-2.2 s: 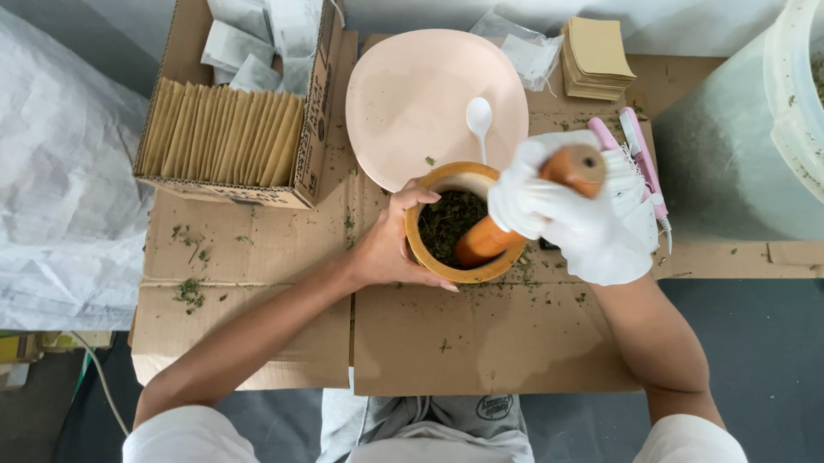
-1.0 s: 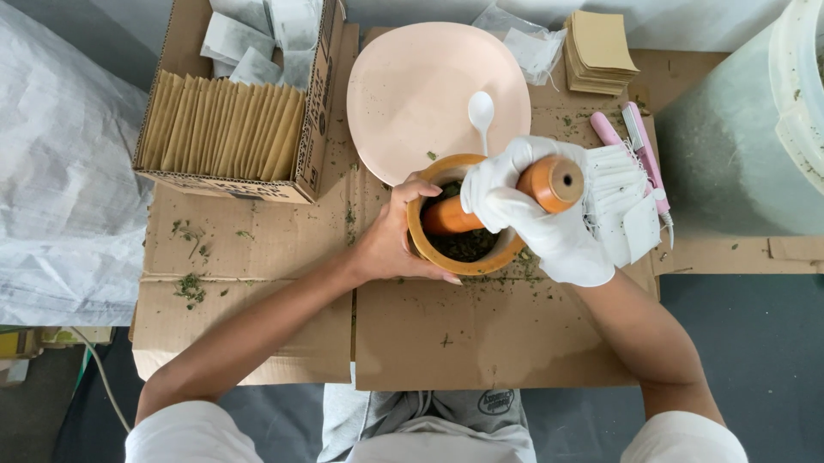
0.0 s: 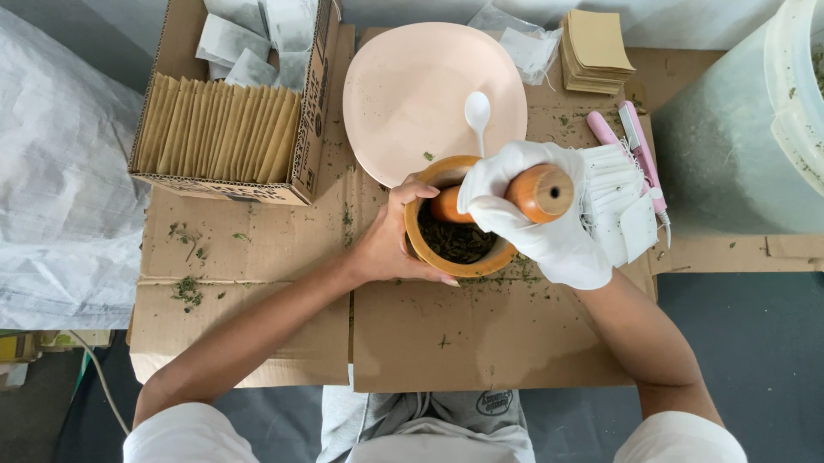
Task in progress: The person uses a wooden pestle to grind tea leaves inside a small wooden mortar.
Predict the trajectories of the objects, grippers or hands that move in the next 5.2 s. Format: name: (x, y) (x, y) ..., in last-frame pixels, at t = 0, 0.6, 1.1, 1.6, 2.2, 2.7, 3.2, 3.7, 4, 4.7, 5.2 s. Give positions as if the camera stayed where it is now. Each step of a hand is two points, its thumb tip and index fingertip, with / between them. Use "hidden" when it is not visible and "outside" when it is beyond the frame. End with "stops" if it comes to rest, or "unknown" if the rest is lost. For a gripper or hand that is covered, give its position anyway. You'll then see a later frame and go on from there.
orange wooden pestle: (502, 198) (518, 196) (510, 209) (505, 197) (519, 195) (500, 211) (511, 189) (508, 195) (530, 205) (515, 204) (520, 217)
right hand: (460, 206)/(486, 207) (486, 176)/(506, 190) (475, 201)/(485, 218) (477, 198)/(489, 207) (495, 163)/(514, 194) (583, 131)/(600, 168) (546, 137)/(563, 171) (473, 181)/(485, 195) (490, 194)/(507, 208) (523, 163)/(547, 174) (493, 158)/(501, 178)

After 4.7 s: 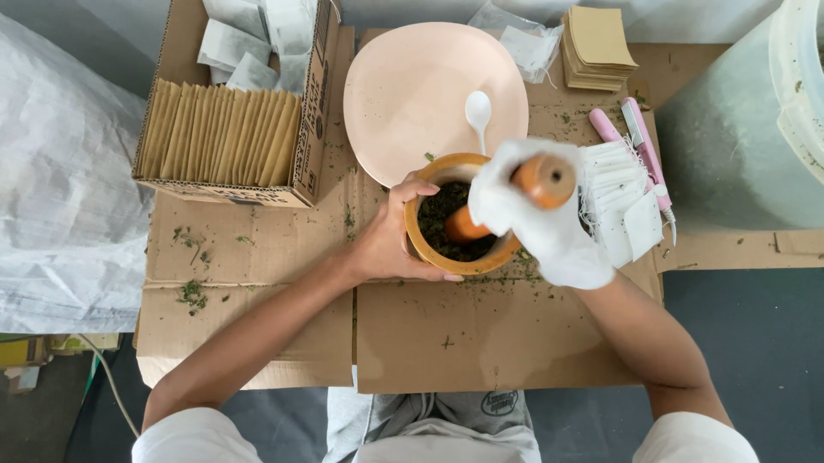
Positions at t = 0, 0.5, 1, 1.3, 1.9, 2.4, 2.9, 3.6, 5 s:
orange wooden pestle: (511, 202) (516, 215) (523, 211) (504, 213) (496, 208) (482, 212) (506, 187) (506, 198) (524, 205)
right hand: (519, 160)/(542, 171) (487, 156)/(496, 176) (556, 182)/(562, 161) (467, 212)/(468, 214) (536, 173)/(546, 192) (486, 181)/(521, 192) (472, 188)/(484, 196) (483, 162)/(488, 192) (509, 199)/(523, 218)

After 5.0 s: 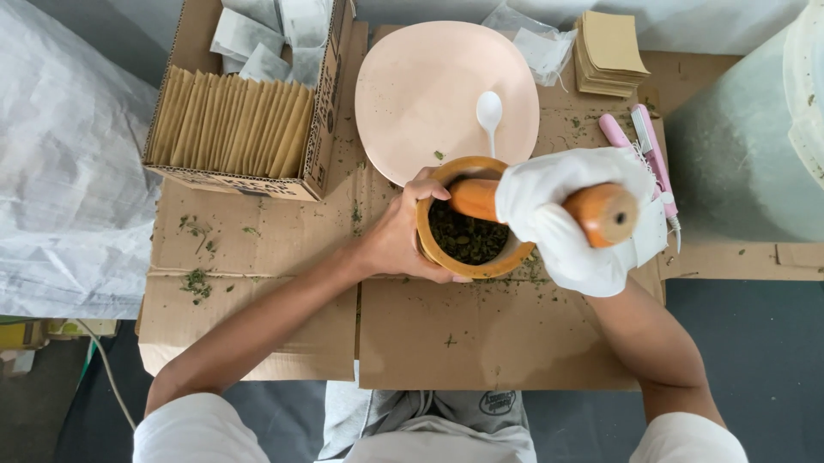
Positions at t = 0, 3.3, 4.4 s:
orange wooden pestle: (541, 207) (522, 181) (534, 207)
right hand: (526, 201)/(538, 221) (526, 154)/(533, 181) (577, 164)/(581, 181)

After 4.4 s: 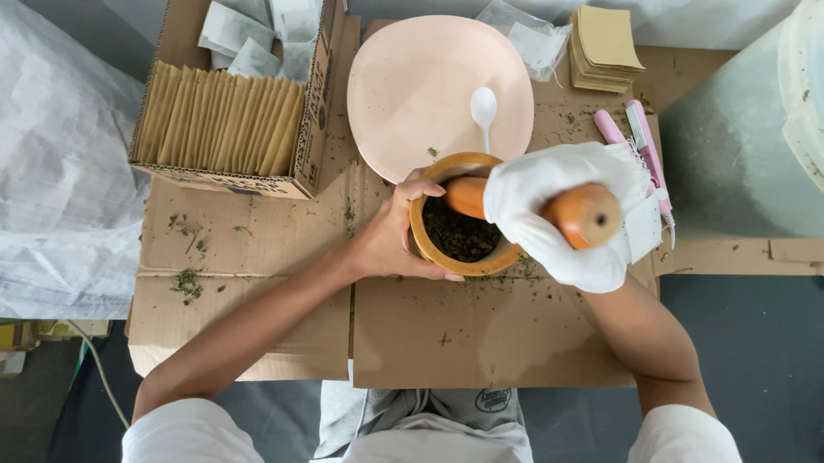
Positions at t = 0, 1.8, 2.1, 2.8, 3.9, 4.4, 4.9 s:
orange wooden pestle: (533, 207) (527, 195) (519, 197) (527, 214) (510, 200) (509, 198) (518, 199)
right hand: (577, 164)/(580, 182) (520, 180)/(535, 192) (535, 155)/(545, 182) (571, 165)/(570, 200) (609, 114)/(577, 150) (541, 150)/(534, 166) (512, 179)/(525, 191)

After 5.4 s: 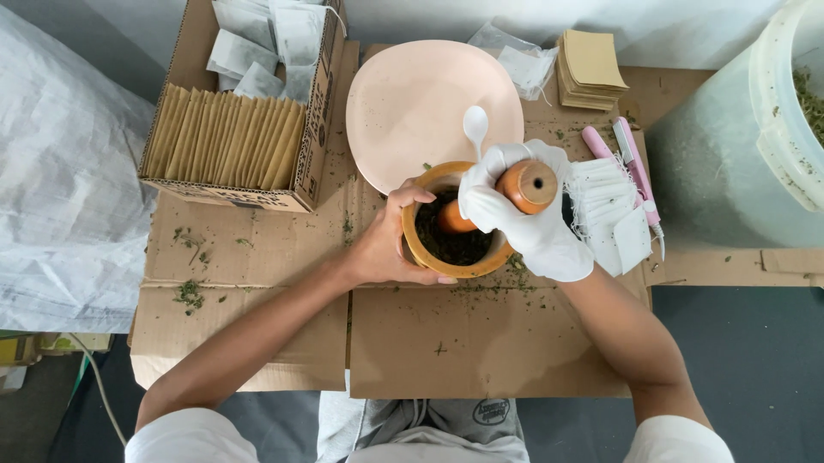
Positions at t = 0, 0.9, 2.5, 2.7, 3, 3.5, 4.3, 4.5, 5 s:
orange wooden pestle: (500, 199) (498, 213) (514, 227) (500, 214) (514, 228) (511, 234) (495, 218) (510, 223) (497, 221)
right hand: (463, 197)/(481, 205) (456, 231)/(470, 225) (551, 176)/(565, 191) (463, 227)/(475, 224) (458, 224)/(471, 227) (464, 229)/(472, 238) (460, 231)/(472, 229) (459, 237)/(470, 229) (461, 241)/(471, 230)

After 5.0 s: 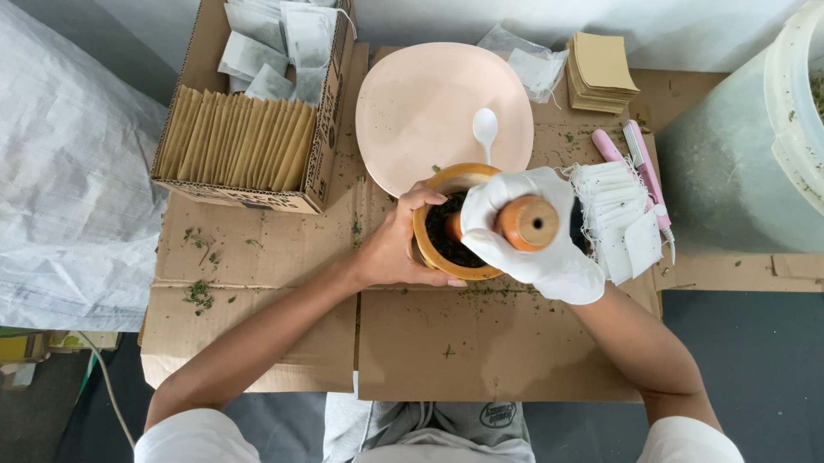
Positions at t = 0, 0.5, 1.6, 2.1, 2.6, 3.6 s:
orange wooden pestle: (505, 224) (514, 225) (506, 214) (529, 212) (513, 211) (503, 217)
right hand: (468, 244)/(478, 232) (467, 243)/(477, 239) (470, 222)/(482, 221) (482, 236)/(498, 231) (467, 235)/(482, 227) (460, 225)/(475, 234)

